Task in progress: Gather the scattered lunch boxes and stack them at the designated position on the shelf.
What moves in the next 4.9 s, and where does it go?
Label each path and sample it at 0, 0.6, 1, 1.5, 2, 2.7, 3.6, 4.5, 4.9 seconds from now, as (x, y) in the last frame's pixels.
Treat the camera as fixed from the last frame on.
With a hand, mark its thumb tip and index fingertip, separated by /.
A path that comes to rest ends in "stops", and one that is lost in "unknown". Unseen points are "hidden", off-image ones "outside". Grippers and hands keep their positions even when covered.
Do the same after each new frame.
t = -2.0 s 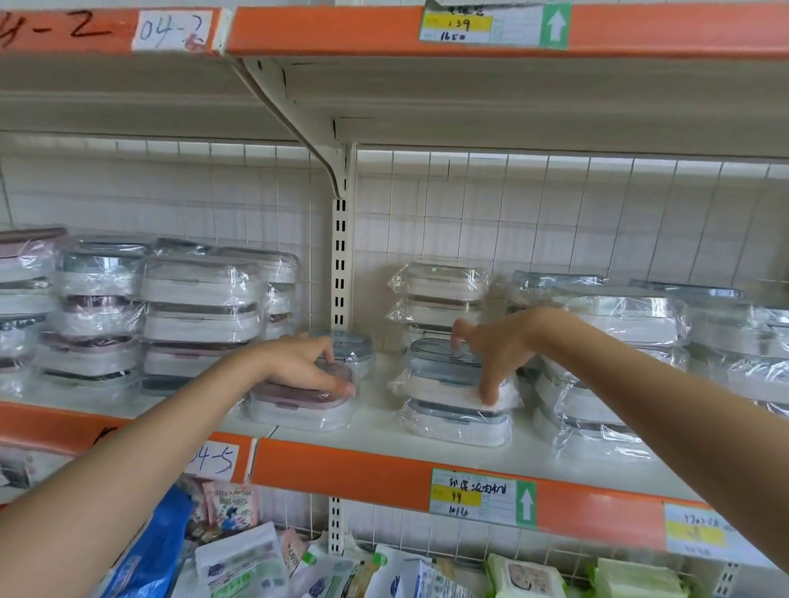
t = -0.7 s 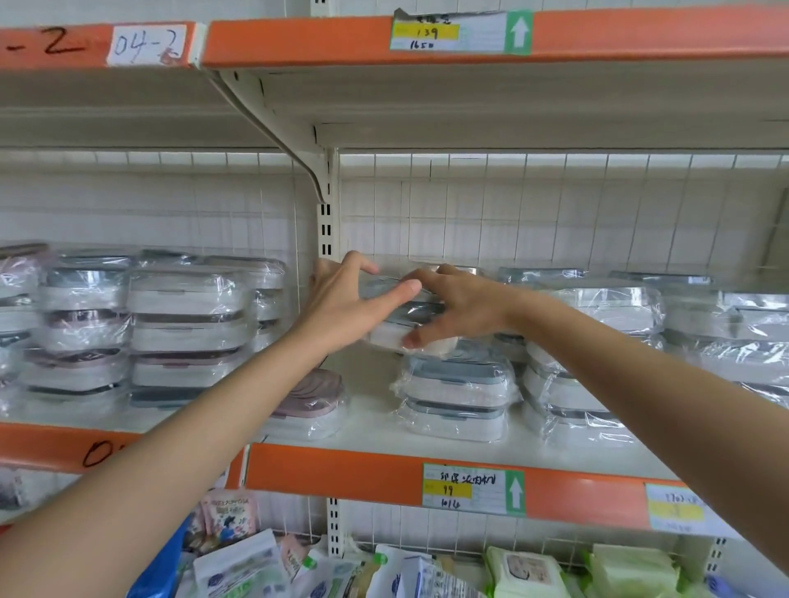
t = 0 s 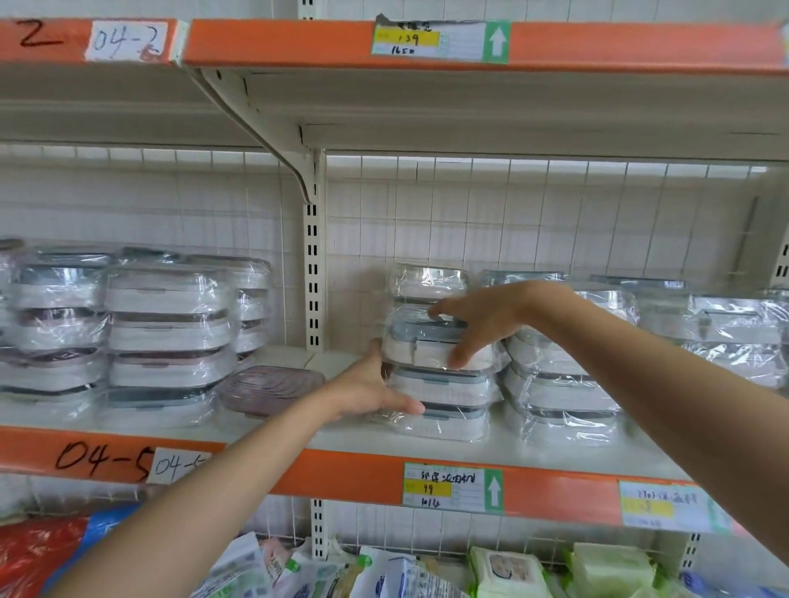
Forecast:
pink-lidded lunch box: (269, 395) (269, 395) (269, 395) (269, 395) (313, 367) (326, 359) (279, 363) (285, 404) (296, 403)
blue-lidded lunch box: (440, 342) (425, 340) (425, 340) (425, 340) (428, 343) (424, 347) (419, 333) stops
left hand: (428, 411)/(395, 342) (365, 302)/(377, 288) (392, 269)/(393, 281) (294, 382)/(320, 343) (314, 374)/(308, 348) (305, 355)/(307, 338) (223, 317)/(195, 264) (210, 320)/(194, 266) (219, 318)/(200, 268)
right hand: (448, 367)/(426, 310) (420, 302)/(422, 274) (440, 277)/(413, 258) (367, 285)/(356, 279) (372, 348)/(359, 318) (371, 344)/(386, 314) (300, 366)/(292, 349) (278, 405)/(286, 389) (175, 288)/(209, 242)

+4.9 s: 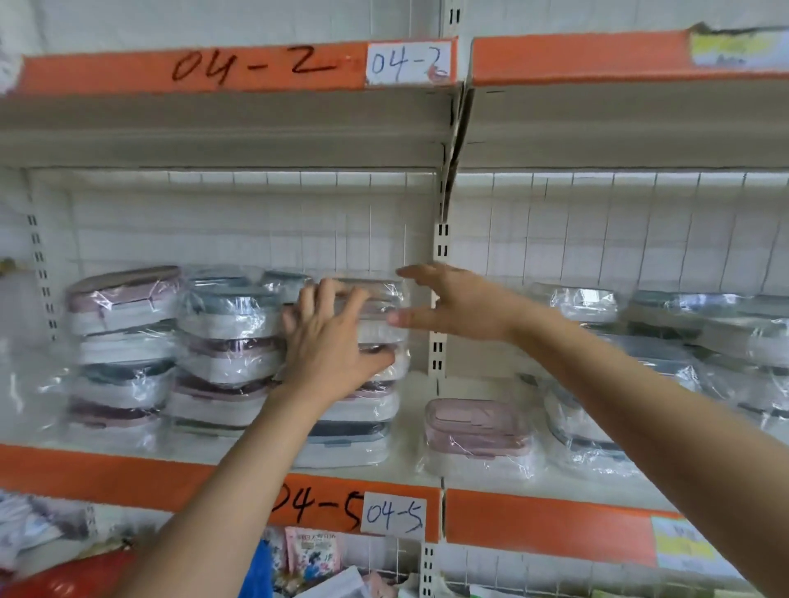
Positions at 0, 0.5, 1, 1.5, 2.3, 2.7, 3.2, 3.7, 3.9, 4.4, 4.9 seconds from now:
white clear-lidded lunch box: (351, 318) (362, 313) (469, 357) (452, 389) stops
white clear-lidded lunch box: (376, 363) (376, 363) (370, 352) (390, 351) (474, 352) (469, 352) (450, 363) stops
white clear-lidded lunch box: (370, 291) (370, 291) (370, 291) (370, 291) (384, 294) (380, 298) (430, 284) (455, 324) stops
white clear-lidded lunch box: (386, 329) (386, 329) (386, 329) (386, 329) (386, 329) (386, 329) (386, 329) (369, 328) (363, 296) (445, 292) (455, 303)
left hand: (399, 346)/(372, 292) (391, 344)/(369, 285) (394, 372)/(368, 314) (394, 376)/(369, 307) (377, 311)/(358, 264) (394, 329)/(370, 273) (428, 316)/(425, 264) (398, 333)/(366, 306) (393, 305)/(361, 281) (393, 328)/(368, 296) (418, 354)/(364, 330)
right hand: (383, 316)/(392, 265) (348, 338)/(371, 297) (456, 373)/(454, 304) (412, 312)/(402, 300) (450, 372)/(451, 312) (459, 375)/(459, 315) (421, 296)/(436, 258) (455, 336)/(448, 304) (436, 306)/(445, 281) (451, 283)/(466, 262) (453, 296)/(452, 279)

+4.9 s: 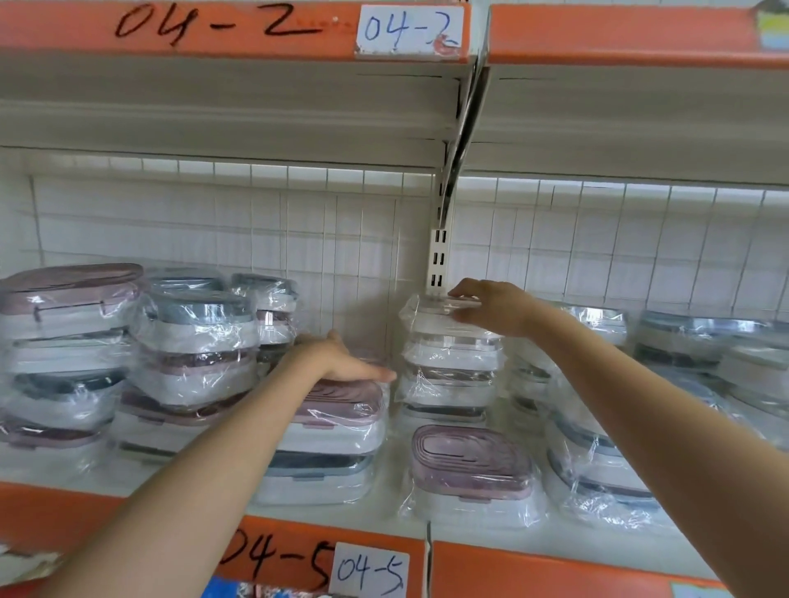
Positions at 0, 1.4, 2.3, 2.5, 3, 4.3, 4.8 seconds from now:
pink-lidded lunch box: (357, 374) (481, 436) (479, 451) stops
pink-lidded lunch box: (330, 418) (343, 393) (482, 391) (476, 395) (481, 393) (481, 402) (481, 402)
pink-lidded lunch box: hidden hidden (346, 400) (346, 400) (347, 399) (480, 340) (483, 347)
blue-lidded lunch box: (316, 477) (316, 477) (312, 457) (314, 455) (313, 459) (322, 427) (452, 295)
left hand: (408, 375)/(351, 343) (350, 429)/(360, 347) (341, 479)/(336, 401) (337, 482)/(340, 399) (339, 416)/(342, 388) (341, 449)/(336, 385) (473, 303)/(447, 264)
right hand: (449, 311)/(449, 292) (478, 422)/(446, 368) (473, 417)/(467, 353) (472, 422)/(463, 355) (474, 425)/(471, 356) (495, 370)/(494, 298) (490, 311)/(478, 228)

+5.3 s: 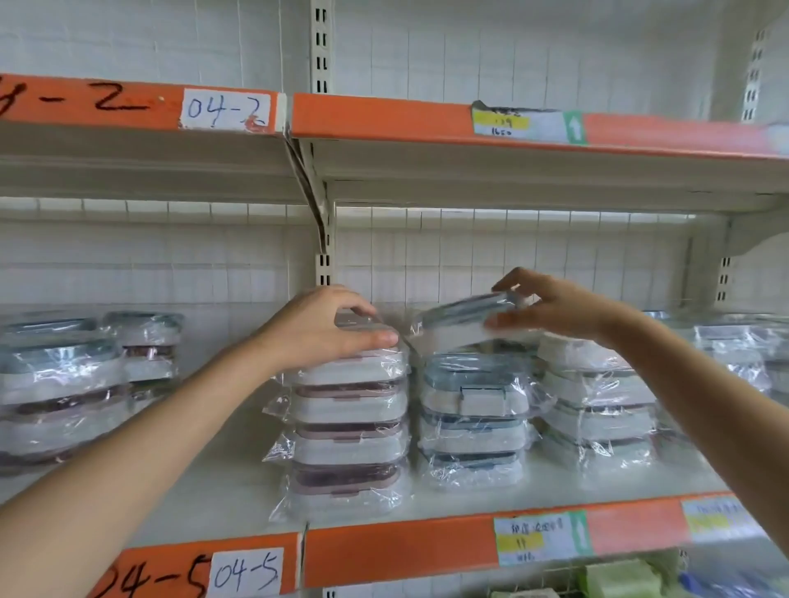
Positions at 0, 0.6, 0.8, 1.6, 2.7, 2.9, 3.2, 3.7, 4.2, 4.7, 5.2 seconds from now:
blue-lidded lunch box: (475, 323) (396, 345) stops
blue-lidded lunch box: (59, 367) (59, 367) (59, 367) (76, 367) outside outside (61, 351) (148, 429) (119, 428) stops
blue-lidded lunch box: (143, 328) (143, 328) (143, 328) (143, 328) (143, 328) (143, 328) (143, 328) (143, 328) (147, 329) (162, 335) (248, 353)
pink-lidded lunch box: (64, 419) (64, 419) (64, 419) (64, 419) (64, 419) (64, 419) (58, 414) (38, 415) (25, 412) (20, 413) (4, 418)
left hand: (399, 337)/(387, 314) (348, 358)/(336, 325) (242, 345)/(235, 332) (121, 385)/(83, 339) (54, 363)/(86, 331) (48, 359)/(64, 311) (53, 391)/(107, 357) (14, 396)/(92, 375) (5, 389)/(78, 376) (28, 389)/(79, 376) outside/(76, 377)
right hand: (483, 326)/(485, 297) (388, 317)/(385, 293) (280, 322)/(277, 294) (125, 537)/(183, 510) (56, 331)/(95, 325) (18, 377)/(84, 318) (172, 335)/(215, 303) (247, 406)/(243, 404) (110, 317)/(152, 295) (128, 326)/(176, 314) (229, 366)/(243, 310)

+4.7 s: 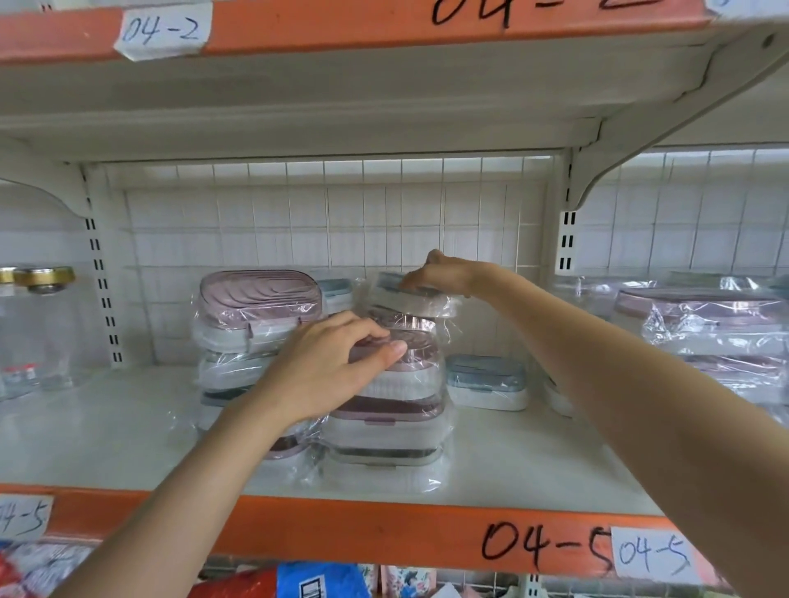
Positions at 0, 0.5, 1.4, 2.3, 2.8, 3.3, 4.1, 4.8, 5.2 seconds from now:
blue-lidded lunch box: (413, 296) (489, 317) (489, 352) (476, 352) (476, 352) (476, 352) (476, 352) hidden hidden
pink-lidded lunch box: (394, 366) (394, 369) (392, 365) (520, 439) (518, 453) stops
pink-lidded lunch box: (387, 424) (387, 424) (387, 424) (394, 412) (443, 391) (521, 402) (507, 409) stops
pink-lidded lunch box: (404, 324) (404, 324) (404, 324) hidden hidden hidden hidden (471, 332) (516, 354)
pale green-lidded lunch box: (385, 469) (385, 469) (385, 469) (385, 469) (385, 469) (385, 452) (383, 450) (401, 455) (401, 455)
white perforated plastic piece in wrapper: hidden hidden hidden (407, 330) (407, 330) (407, 330) (401, 312) hidden hidden
left hand: (412, 342)/(396, 333) (400, 345)/(395, 334) (389, 329)/(392, 317) (395, 442)/(398, 358) (393, 444)/(380, 354) (397, 440)/(381, 426) (395, 410)/(367, 411) (470, 320)/(423, 307) (481, 365)/(448, 329)
right hand: (399, 286)/(424, 275) (483, 330)/(481, 272) (458, 317)/(470, 315) (510, 450)/(497, 384) (430, 405)/(426, 358) (494, 390)/(485, 351) (412, 311)/(418, 284) (553, 335)/(488, 278) (503, 376)/(481, 329)

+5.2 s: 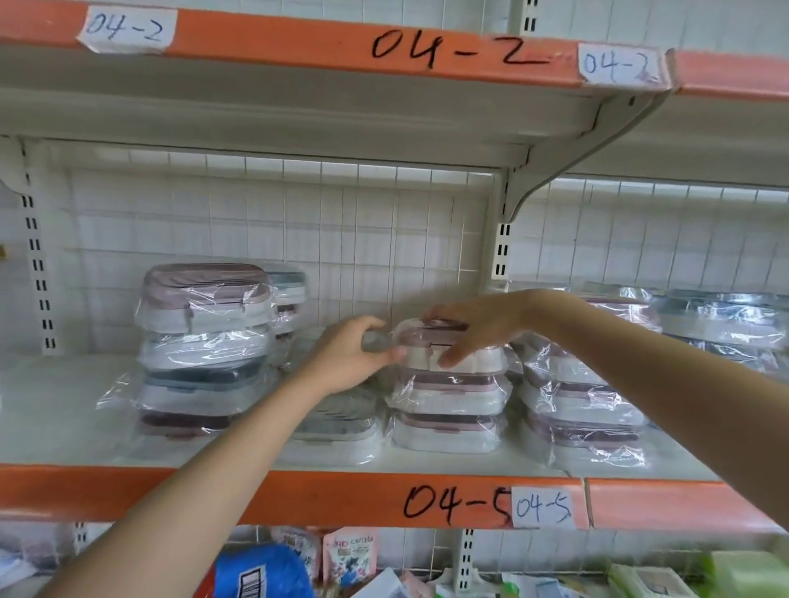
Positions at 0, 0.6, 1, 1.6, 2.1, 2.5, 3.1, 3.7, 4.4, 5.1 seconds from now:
pink-lidded lunch box: (450, 346) (454, 347) (421, 354) stops
pale green-lidded lunch box: (335, 430) (322, 427) (323, 426) (319, 428) (319, 421) (318, 418) (336, 299) (341, 324) stops
blue-lidded lunch box: (286, 287) (286, 287) (286, 287) (286, 287) (286, 287) (286, 287) (286, 287) (262, 273) (280, 263) (435, 306)
left hand: (414, 352)/(389, 322) (324, 435)/(322, 394) (302, 438)/(312, 390) (298, 438)/(309, 396) (306, 414)/(308, 390) (241, 336)/(228, 263) (225, 336)/(225, 265) (228, 334)/(233, 274) (227, 339)/(228, 281) (255, 333)/(235, 265)
right hand: (434, 363)/(420, 323) (441, 367)/(427, 330) (323, 351)/(339, 318) (328, 364)/(332, 321) (317, 394)/(331, 363) (323, 435)/(329, 379) (333, 304)/(335, 269) (279, 293)/(270, 250) (295, 281)/(293, 243) (440, 292)/(451, 297)

